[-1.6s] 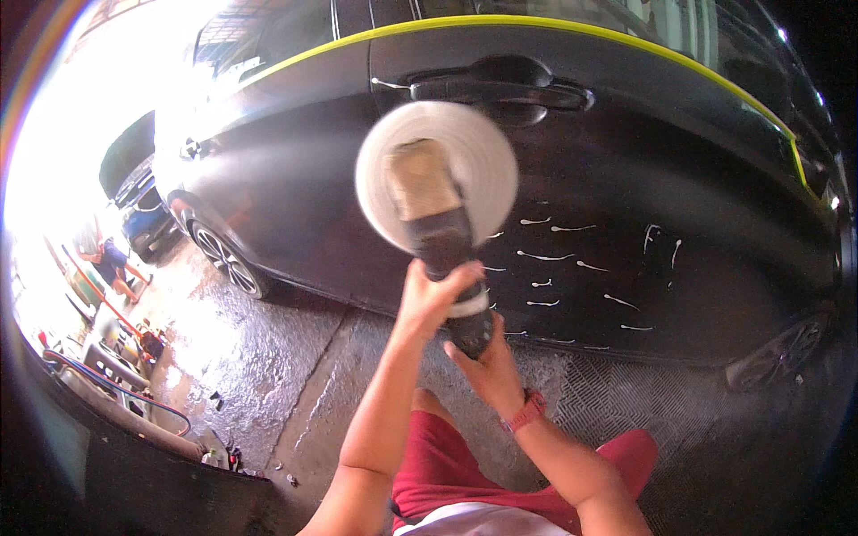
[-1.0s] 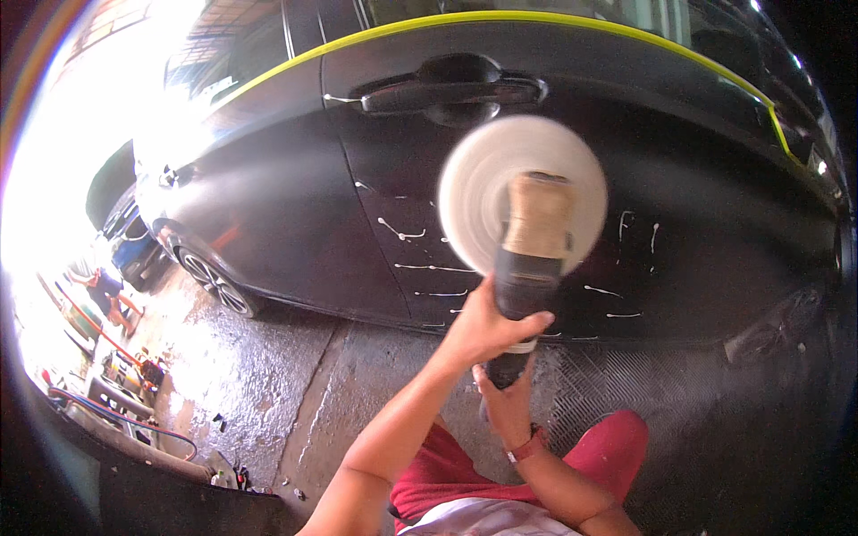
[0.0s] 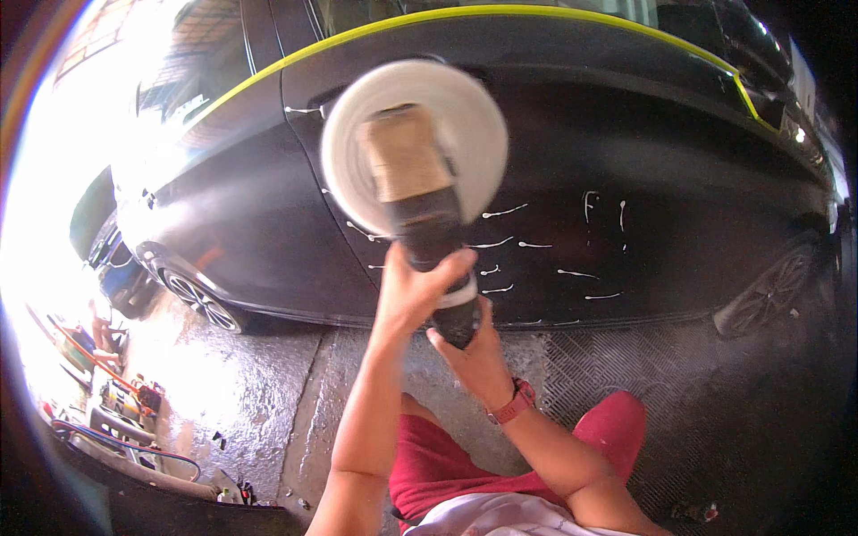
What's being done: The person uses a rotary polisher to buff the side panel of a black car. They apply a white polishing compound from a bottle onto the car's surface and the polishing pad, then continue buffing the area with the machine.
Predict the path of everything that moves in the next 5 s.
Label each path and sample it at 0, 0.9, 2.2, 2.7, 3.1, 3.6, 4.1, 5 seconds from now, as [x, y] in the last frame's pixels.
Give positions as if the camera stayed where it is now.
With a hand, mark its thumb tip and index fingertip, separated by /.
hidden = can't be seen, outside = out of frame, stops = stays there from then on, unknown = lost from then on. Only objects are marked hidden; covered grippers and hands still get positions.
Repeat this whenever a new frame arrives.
rotary polisher with white pad: [421, 196] [327, 235] [471, 261] [416, 244] [377, 262] [408, 300] [467, 244] [343, 270]
left hand: [469, 257]/[455, 242] [367, 266]/[373, 265] [493, 312]/[470, 287] [401, 198]/[376, 171] [311, 241]/[317, 241] [349, 290]/[351, 290] [463, 176]/[436, 165] [288, 235]/[290, 230]
right hand: [433, 335]/[468, 291] [393, 354]/[418, 297] [441, 362]/[468, 338] [435, 347]/[464, 314] [474, 330]/[478, 283] [496, 352]/[497, 315] [472, 358]/[502, 315] [407, 348]/[422, 312]

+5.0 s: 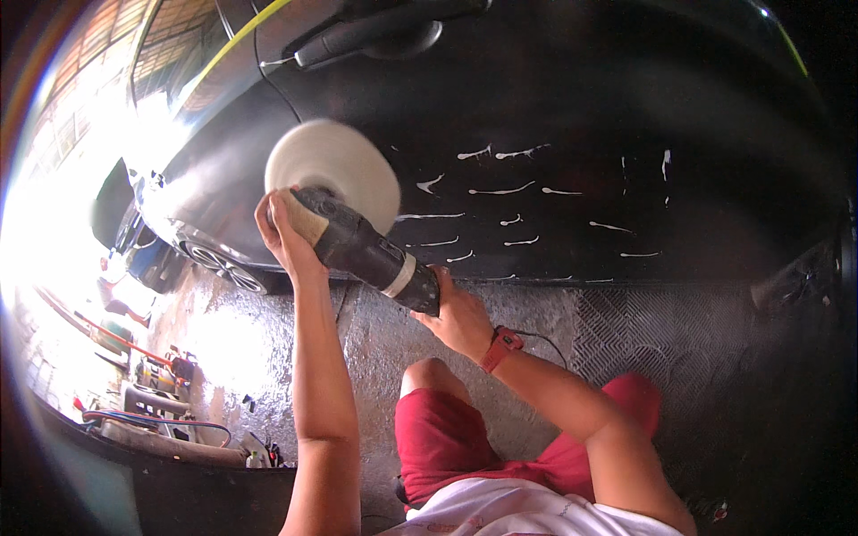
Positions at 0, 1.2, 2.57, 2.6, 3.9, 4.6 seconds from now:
rotary polisher with white pad: [341, 228] [465, 245] [654, 199] [643, 195] [481, 191] [306, 174]
left hand: [276, 196]/[280, 190] [445, 217]/[444, 215] [738, 200]/[745, 174] [731, 190]/[739, 162] [468, 123]/[451, 86] [246, 142]/[236, 131]
right hand: [417, 309]/[433, 270] [493, 304]/[504, 284] [569, 310]/[599, 291] [566, 308]/[597, 288] [480, 325]/[524, 275] [387, 273]/[407, 206]

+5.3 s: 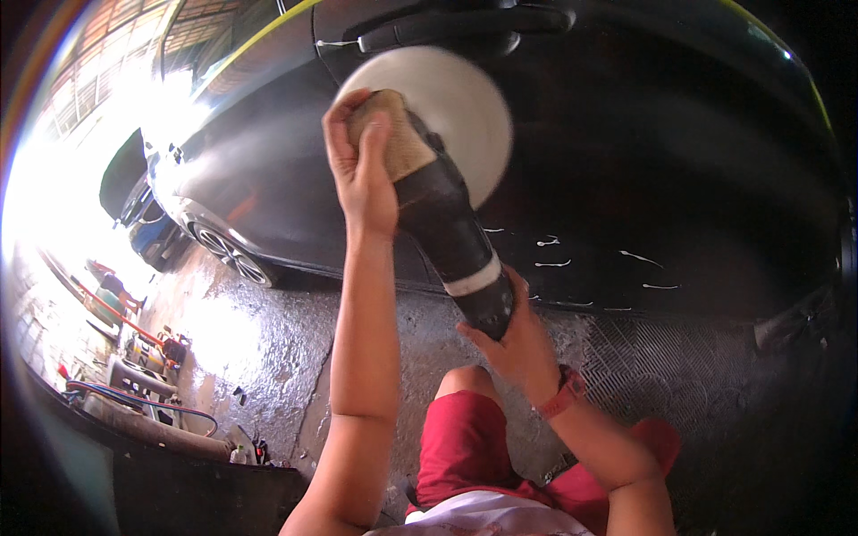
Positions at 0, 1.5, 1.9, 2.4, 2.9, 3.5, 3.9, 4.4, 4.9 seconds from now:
rotary polisher with white pad: [426, 177] [452, 228] [620, 239] [378, 194] [580, 220] [771, 254] [792, 242] [742, 210] [625, 179]
left hand: [378, 116]/[364, 93] [410, 196]/[393, 169] [690, 240]/[701, 209] [316, 143]/[306, 125] [592, 162]/[577, 123] [819, 252]/[827, 233] unknown
right hand: [464, 327]/[510, 261] [484, 350]/[519, 299] [525, 346]/[560, 324] [429, 329]/[467, 262] [538, 358]/[591, 301] [687, 328]/[700, 325] [723, 304]/[730, 300] [664, 315]/[685, 292] [640, 319]/[665, 272]

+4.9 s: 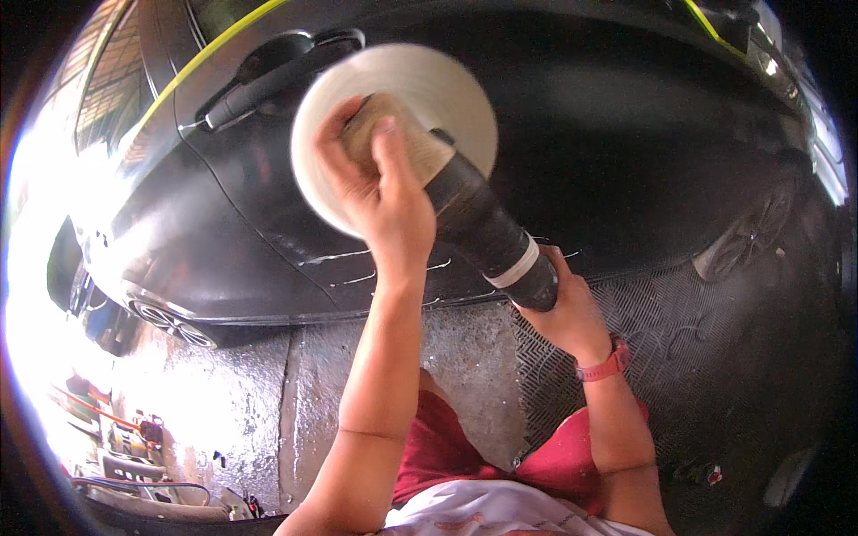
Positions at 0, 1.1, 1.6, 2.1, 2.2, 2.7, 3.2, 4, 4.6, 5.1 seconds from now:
rotary polisher with white pad: [440, 177] [411, 206] [337, 227] [506, 162] [459, 179] [269, 249] [523, 216] [252, 237] [418, 186] [370, 207]
left hand: [385, 121]/[351, 99] [331, 176]/[307, 167] [266, 212]/[249, 202] [486, 106]/[464, 77] [414, 130]/[390, 101] [212, 220]/[202, 210] [550, 155]/[539, 117] [205, 210]/[191, 202] [370, 130]/[337, 109] [319, 159]/[290, 142]
right hand: [520, 300]/[535, 248] [544, 288]/[547, 237] [465, 303]/[469, 252] [529, 297]/[557, 259] [510, 299]/[534, 259] [375, 342]/[393, 280] [510, 347]/[533, 327] [338, 334]/[356, 281] [488, 325]/[511, 271] [453, 339]/[476, 285]

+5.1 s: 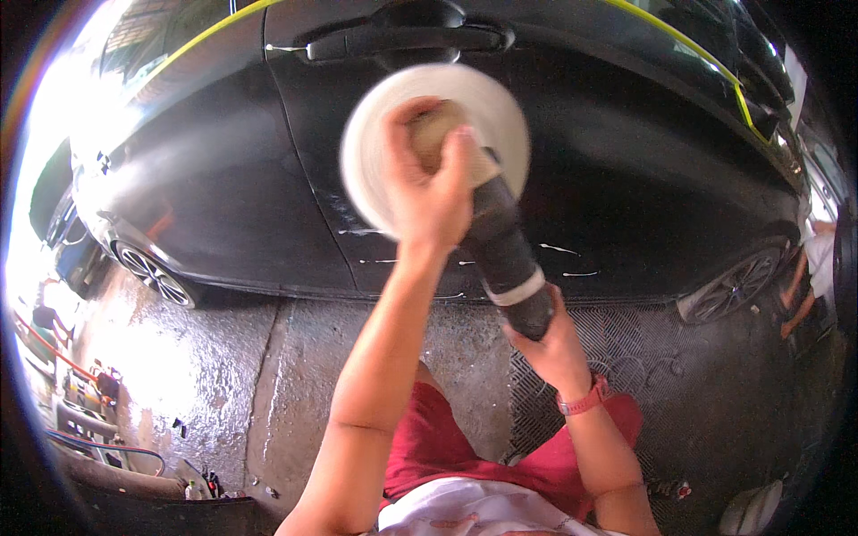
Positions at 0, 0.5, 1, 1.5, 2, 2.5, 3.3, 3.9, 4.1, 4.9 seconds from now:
rotary polisher with white pad: [480, 190] [535, 167] [565, 169] [588, 234] [531, 227] [609, 228] [574, 233] [547, 237] [577, 235] [586, 237]
left hand: [464, 131]/[437, 103] [505, 96]/[467, 76] [533, 103]/[500, 81] [624, 169]/[607, 121] [485, 58]/[426, 26] [466, 58]/[428, 23] stops
right hand: [508, 329]/[535, 283] [587, 314]/[609, 265] [605, 320]/[626, 274] [524, 344]/[549, 324] [484, 335]/[517, 311] [543, 335]/[571, 315] [522, 344]/[550, 321] [514, 348]/[541, 321] [523, 348]/[551, 325] [533, 347]/[562, 324]

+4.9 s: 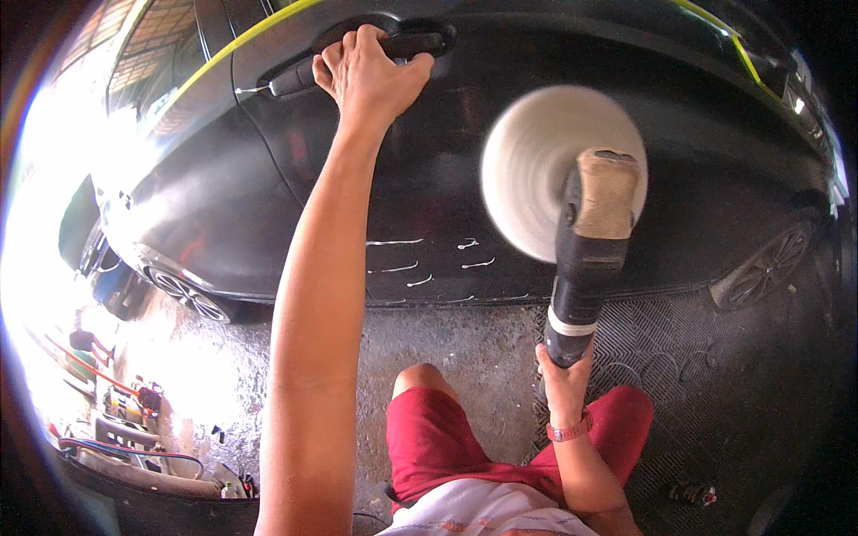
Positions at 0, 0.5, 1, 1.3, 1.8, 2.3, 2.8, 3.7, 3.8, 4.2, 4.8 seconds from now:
rotary polisher with white pad: [590, 228] [459, 220] [449, 202] [515, 165] [485, 185] [337, 223] [565, 194] [305, 255] [306, 260] [458, 269] [338, 266]
left hand: [420, 62]/[376, 34] [382, 153]/[325, 108] [452, 179]/[345, 152] [528, 127]/[406, 83] [493, 145]/[383, 109] [312, 198]/[243, 186] [606, 183]/[567, 84] [345, 267]/[346, 259] [348, 271]/[347, 262] [485, 313]/[465, 288] [381, 283]/[375, 266]
right hand: [538, 349]/[571, 323] [475, 340]/[506, 302] [524, 318]/[544, 267] [581, 325]/[607, 273] [561, 356]/[594, 298] [424, 337]/[451, 282] [519, 321]/[537, 310] [393, 323]/[410, 286] [397, 324]/[412, 286] [474, 344]/[491, 314] [425, 329]/[441, 292]

